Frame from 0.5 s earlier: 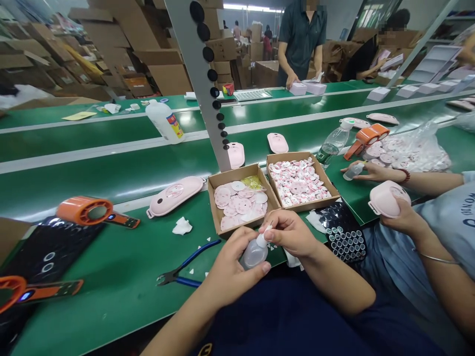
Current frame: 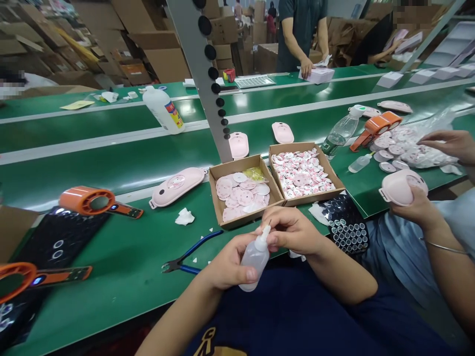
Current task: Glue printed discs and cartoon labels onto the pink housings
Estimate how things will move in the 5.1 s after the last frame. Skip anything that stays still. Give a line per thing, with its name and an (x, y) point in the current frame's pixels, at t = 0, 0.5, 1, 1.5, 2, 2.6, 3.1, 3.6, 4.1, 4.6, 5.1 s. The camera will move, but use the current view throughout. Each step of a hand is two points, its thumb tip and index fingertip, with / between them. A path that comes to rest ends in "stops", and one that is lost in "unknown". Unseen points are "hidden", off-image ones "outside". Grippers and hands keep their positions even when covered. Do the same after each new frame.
small translucent glue bottle: (254, 261) (253, 242) (254, 255) (254, 252) (231, 236) (237, 237) (235, 243) hidden hidden hidden hidden
left hand: (260, 277)/(271, 257) (265, 250)/(264, 233) (265, 264)/(264, 246) (266, 275)/(264, 248) (245, 245)/(239, 225) (241, 244)/(239, 225) (236, 249)/(235, 230) (271, 273)/(268, 239) (295, 297)/(288, 239) (300, 294)/(289, 240) (283, 287)/(281, 235)
right hand: (265, 242)/(265, 240) (260, 229)/(265, 233) (260, 242)/(274, 254) (257, 263)/(271, 256) (258, 244)/(264, 239) (261, 242)/(269, 247) (271, 239)/(272, 240) (263, 243)/(252, 214) (270, 243)/(263, 207) (271, 248)/(262, 215) (269, 254)/(258, 218)

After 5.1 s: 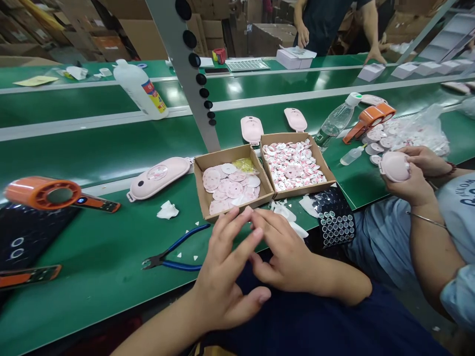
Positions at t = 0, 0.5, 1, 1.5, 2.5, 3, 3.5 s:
small translucent glue bottle: hidden hidden (218, 237) (218, 237) hidden hidden (128, 227)
left hand: (267, 286)/(266, 232) (262, 305)/(271, 233) (301, 342)/(320, 305) (205, 248)/(204, 235) unknown
right hand: (255, 251)/(243, 214) (255, 253)/(243, 213) (255, 246)/(239, 216) (249, 255)/(236, 245) (245, 244)/(233, 218) (254, 245)/(241, 221) (252, 254)/(233, 250)

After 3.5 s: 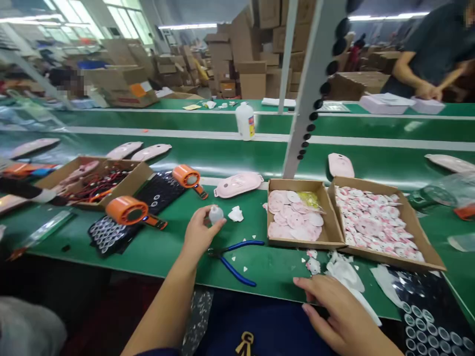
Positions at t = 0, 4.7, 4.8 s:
right hand: (313, 302)/(297, 285) outside outside

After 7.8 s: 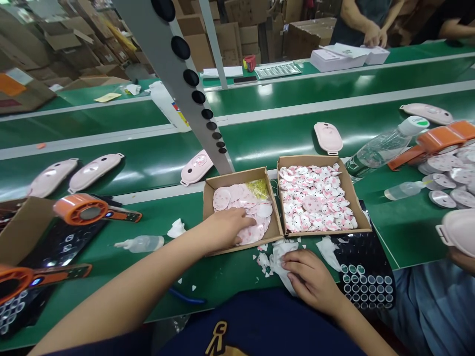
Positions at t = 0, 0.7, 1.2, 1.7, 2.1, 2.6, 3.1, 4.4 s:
left hand: (237, 238)/(251, 225) (222, 232)/(235, 235) (225, 230)/(232, 226) (245, 228)/(246, 229) (231, 226)/(230, 232) (218, 257)/(218, 258) (208, 293)/(216, 289) outside
right hand: (291, 273)/(282, 269) (290, 270)/(281, 267) (289, 271)/(281, 269) (289, 270)/(281, 268) (290, 272)/(282, 270) (295, 277)/(287, 273) (277, 294)/(264, 261) outside

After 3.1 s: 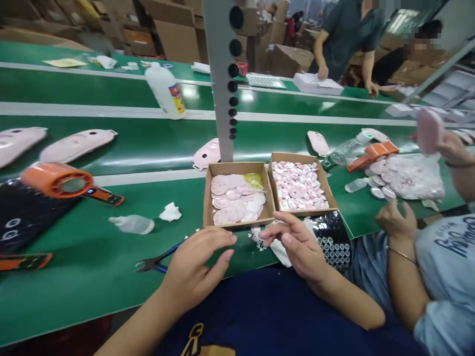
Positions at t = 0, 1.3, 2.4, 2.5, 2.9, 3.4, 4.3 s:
left hand: (226, 247)/(235, 241) outside outside/(296, 312) (277, 346)/(290, 294) (247, 284)/(266, 266) (241, 252)/(253, 251) (186, 307)/(203, 292)
right hand: (287, 237)/(276, 217) outside (218, 341)/(210, 314) (222, 334)/(214, 308) (236, 285)/(225, 280) (285, 245)/(276, 243) (241, 218)/(235, 222)

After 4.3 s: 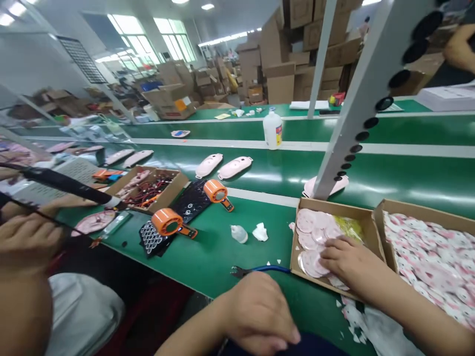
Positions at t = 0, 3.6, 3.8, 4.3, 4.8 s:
orange handheld fan: (173, 223) hidden (330, 263) (354, 249) (368, 256)
right hand: (329, 269)/(321, 270) outside outside (417, 352)/(399, 321) (417, 351)/(401, 325)

